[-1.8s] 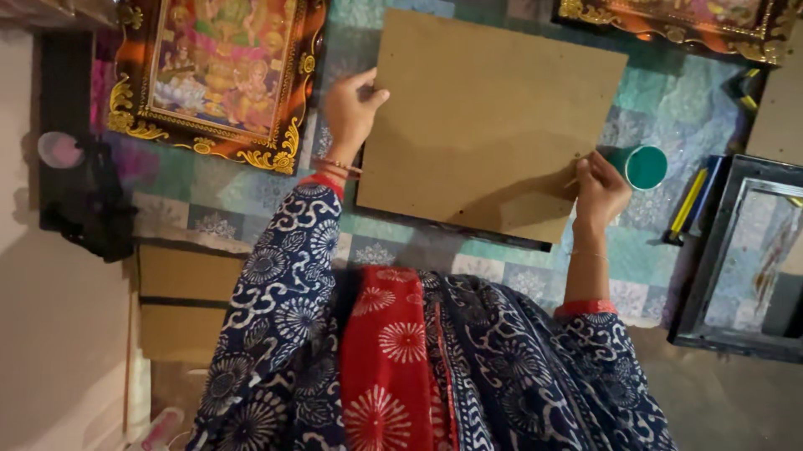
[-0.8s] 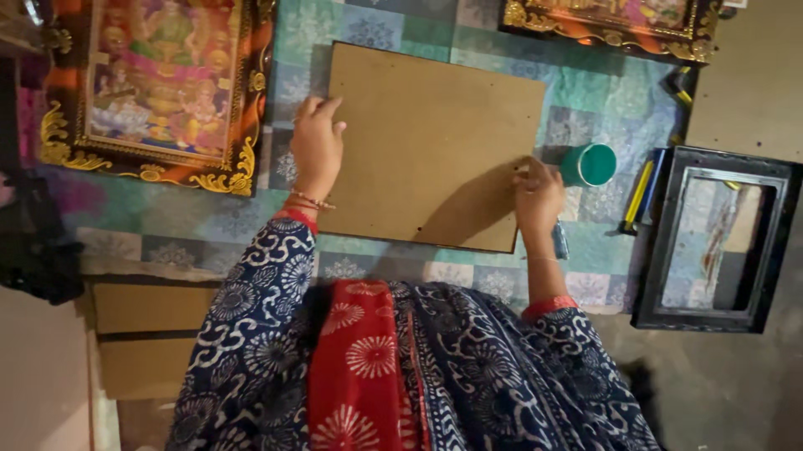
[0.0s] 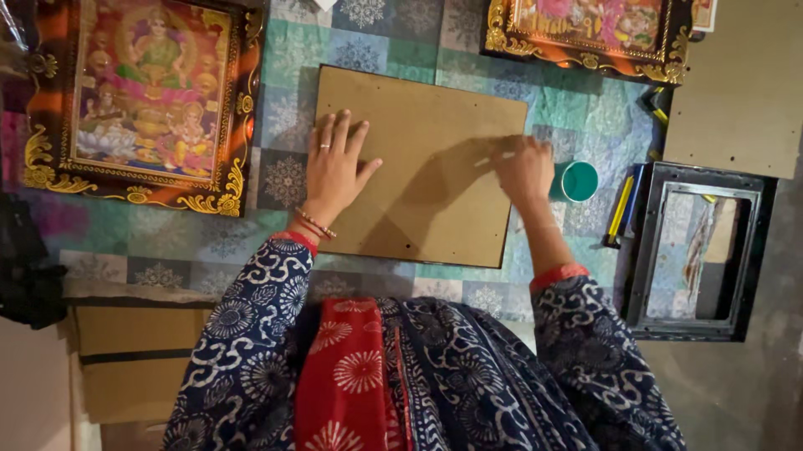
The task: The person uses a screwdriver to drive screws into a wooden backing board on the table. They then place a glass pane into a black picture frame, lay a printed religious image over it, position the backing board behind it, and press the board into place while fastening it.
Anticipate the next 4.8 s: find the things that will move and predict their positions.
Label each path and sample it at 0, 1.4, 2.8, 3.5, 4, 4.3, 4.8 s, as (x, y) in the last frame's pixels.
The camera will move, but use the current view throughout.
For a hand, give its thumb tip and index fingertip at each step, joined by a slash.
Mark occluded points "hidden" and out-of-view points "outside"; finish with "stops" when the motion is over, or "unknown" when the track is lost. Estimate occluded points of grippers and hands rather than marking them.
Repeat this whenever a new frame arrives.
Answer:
bunch of small screws: hidden hidden hidden hidden (527, 160) (518, 149) (492, 125)
left hand: (379, 161)/(364, 121) (426, 155)/(420, 108) (413, 157)/(401, 109) (457, 157)/(459, 137) (522, 163)/(522, 155) (520, 148)/(528, 148) (497, 113)/(501, 123)
right hand: (499, 156)/(513, 139) (495, 206)/(503, 184) (524, 164)/(525, 164) (520, 166)/(521, 165) (534, 168)/(534, 161) (535, 155)/(536, 143) (519, 123)/(519, 118)

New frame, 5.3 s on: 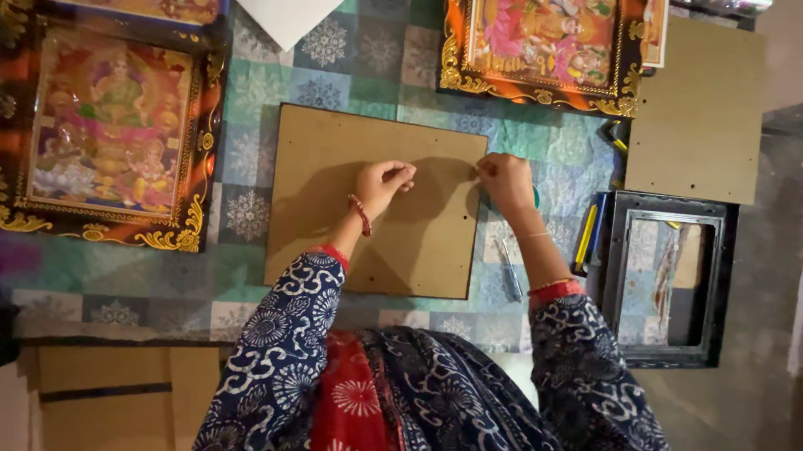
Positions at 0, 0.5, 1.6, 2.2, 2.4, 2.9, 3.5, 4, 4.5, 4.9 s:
bunch of small screws: (408, 175) (413, 176) (416, 175) (416, 175) (416, 175) (416, 176) (416, 176) (421, 173) (439, 149) (416, 138)
left hand: (415, 164)/(418, 166) (420, 166)/(423, 167) (421, 168)/(425, 166) (420, 168)/(424, 167) (421, 167)/(425, 166) (420, 167)/(424, 167) (419, 167)/(424, 166) (427, 165)/(430, 165) (444, 140)/(449, 150) (424, 130)/(427, 134)
right hand: (480, 167)/(479, 163) (488, 168)/(478, 166) (485, 166)/(489, 158) (484, 167)/(481, 160) (484, 168)/(481, 162) (485, 170)/(483, 170) (484, 170)/(485, 166) (480, 157)/(482, 150) (449, 149)/(448, 138) (449, 138)/(452, 133)

